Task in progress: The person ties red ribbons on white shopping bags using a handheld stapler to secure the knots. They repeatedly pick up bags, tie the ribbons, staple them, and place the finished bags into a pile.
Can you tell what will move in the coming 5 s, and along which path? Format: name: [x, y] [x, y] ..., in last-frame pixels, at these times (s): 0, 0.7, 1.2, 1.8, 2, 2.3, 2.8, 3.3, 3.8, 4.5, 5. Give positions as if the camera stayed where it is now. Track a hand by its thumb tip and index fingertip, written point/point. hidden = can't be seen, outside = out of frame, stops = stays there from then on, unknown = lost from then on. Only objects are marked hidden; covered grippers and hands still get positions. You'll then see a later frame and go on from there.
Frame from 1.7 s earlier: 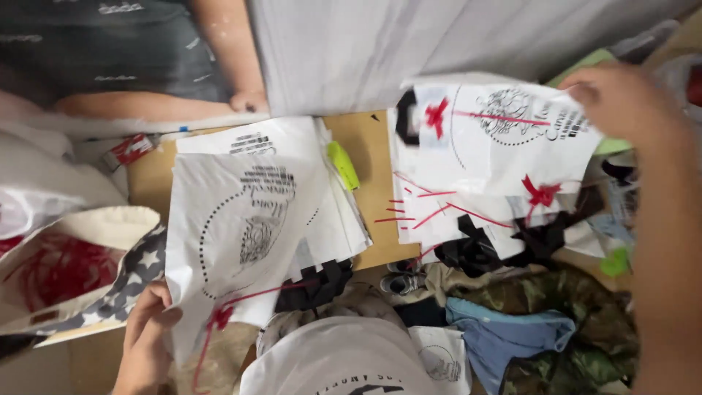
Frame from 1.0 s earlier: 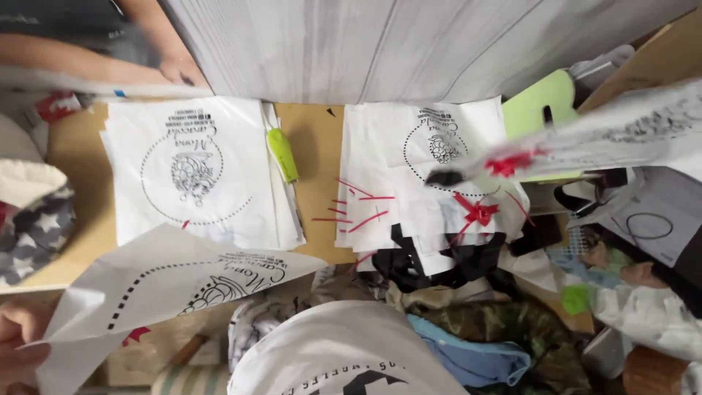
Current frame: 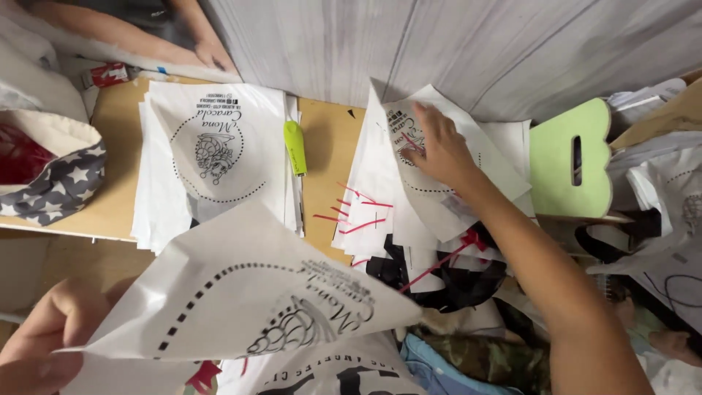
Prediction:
white printed bag with red bow: [439, 165] [480, 136] hidden hidden hidden hidden hidden hidden hidden hidden hidden
white printed bag with red bow: [252, 302] [380, 232] [460, 160] [460, 187] [460, 184] [453, 193] [462, 194] [452, 188] [451, 175] stops
white printed bag with black handles: [217, 159] [217, 159] [217, 159] [217, 159] [217, 159] [217, 159] [217, 159] [217, 159] [217, 159] [217, 159] [192, 158]
left hand: [71, 362]/[74, 352] [250, 244]/[252, 224] [373, 182]/[374, 176] [410, 174]/[386, 165] [410, 174]/[390, 163] [410, 167]/[388, 151] [441, 156]/[420, 138] [416, 159]/[397, 134] [340, 159]/[328, 128] [188, 204]/[175, 184] [15, 157]/[22, 145]
right hand: [406, 148]/[415, 110] [498, 207]/[499, 211] [583, 190]/[547, 184] [542, 199]/[541, 183] [520, 190]/[520, 177] [487, 224]/[473, 199] [511, 211]/[490, 194] [512, 220]/[513, 200] [542, 254]/[538, 233] [321, 278]/[312, 270] [188, 238]/[200, 217]

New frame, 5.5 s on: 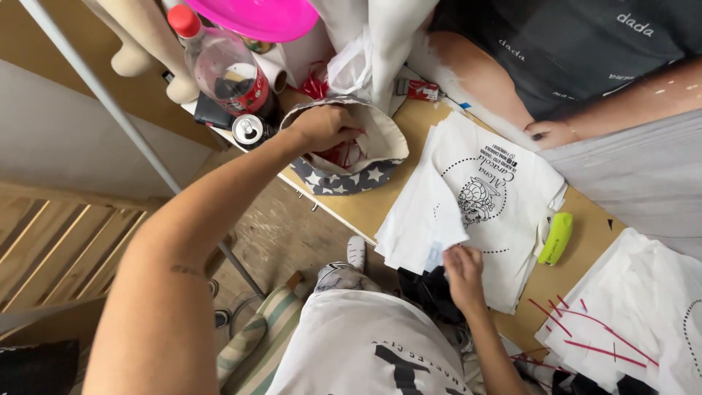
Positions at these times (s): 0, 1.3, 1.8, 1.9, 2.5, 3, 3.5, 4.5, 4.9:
white printed bag with black handles: [477, 206] [499, 215] stops
red ribbon bow: hidden [444, 335] outside outside outside [541, 274] [407, 300] [516, 307] [488, 280]
left hand: [359, 133]/[360, 128] [546, 290]/[512, 299] outside outside outside/[646, 344] [485, 342]/[463, 347] outside [496, 294]/[483, 293] [486, 268]/[478, 268]
right hand: [443, 253]/[448, 250] [366, 386]/[350, 388] unknown

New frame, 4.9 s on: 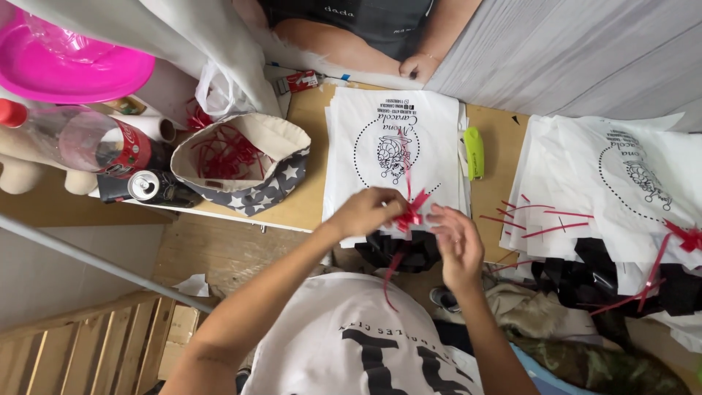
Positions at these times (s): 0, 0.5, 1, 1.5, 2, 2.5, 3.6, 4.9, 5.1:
red ribbon bow: [409, 216] [389, 191] [382, 189] [382, 189] [382, 189] [382, 189] [413, 169] [401, 188] [399, 187]
lime green stapler: [474, 153] [476, 152] [467, 212] [426, 242] [431, 236] [424, 222] [398, 219] [401, 227] [401, 227]
left hand: [407, 207]/[406, 211] [390, 204]/[391, 185] [392, 223]/[390, 219] [407, 230]/[402, 227] [406, 224]/[403, 221] [405, 226]/[404, 221] [402, 177]/[403, 169] [394, 200]/[399, 188] [392, 201]/[406, 190]
right hand: [437, 231]/[451, 207] [461, 170]/[490, 152] [467, 229]/[478, 223] [430, 256]/[440, 253] [435, 253]/[444, 252] [424, 237]/[432, 237] [405, 186]/[415, 188] stops

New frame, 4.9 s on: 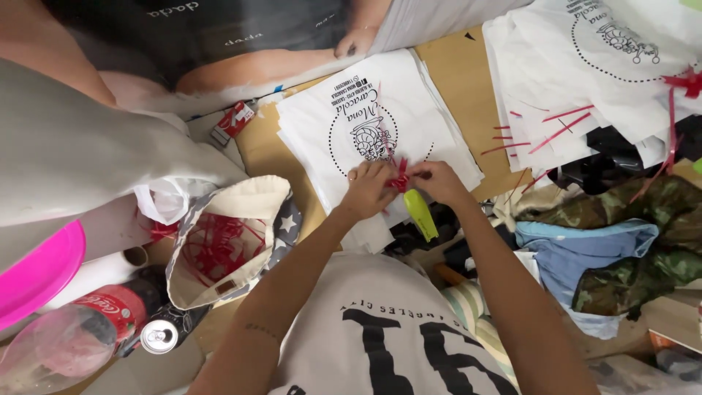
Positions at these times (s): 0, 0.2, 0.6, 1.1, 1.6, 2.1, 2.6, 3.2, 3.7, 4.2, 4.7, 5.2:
lime green stapler: [420, 214] [420, 214] [418, 208] [420, 206] [420, 205] [421, 206] [421, 206] [418, 205] stops
left hand: [398, 192]/[397, 176] [398, 194]/[405, 177] [399, 196]/[403, 192] [399, 201]/[402, 188] [398, 197]/[401, 190] [397, 199]/[397, 197] [404, 198]/[412, 186] [404, 201]/[404, 196] [401, 203]/[414, 188] stops
right hand: [409, 179]/[404, 171] [409, 177]/[406, 168] [410, 213]/[425, 189] [413, 213]/[424, 191] [412, 213]/[423, 191] [413, 214]/[424, 192] [413, 215]/[423, 195] [412, 213]/[415, 193] [412, 214]/[412, 192] [411, 212]/[416, 193] [414, 205]/[417, 196] [413, 193]/[418, 195]

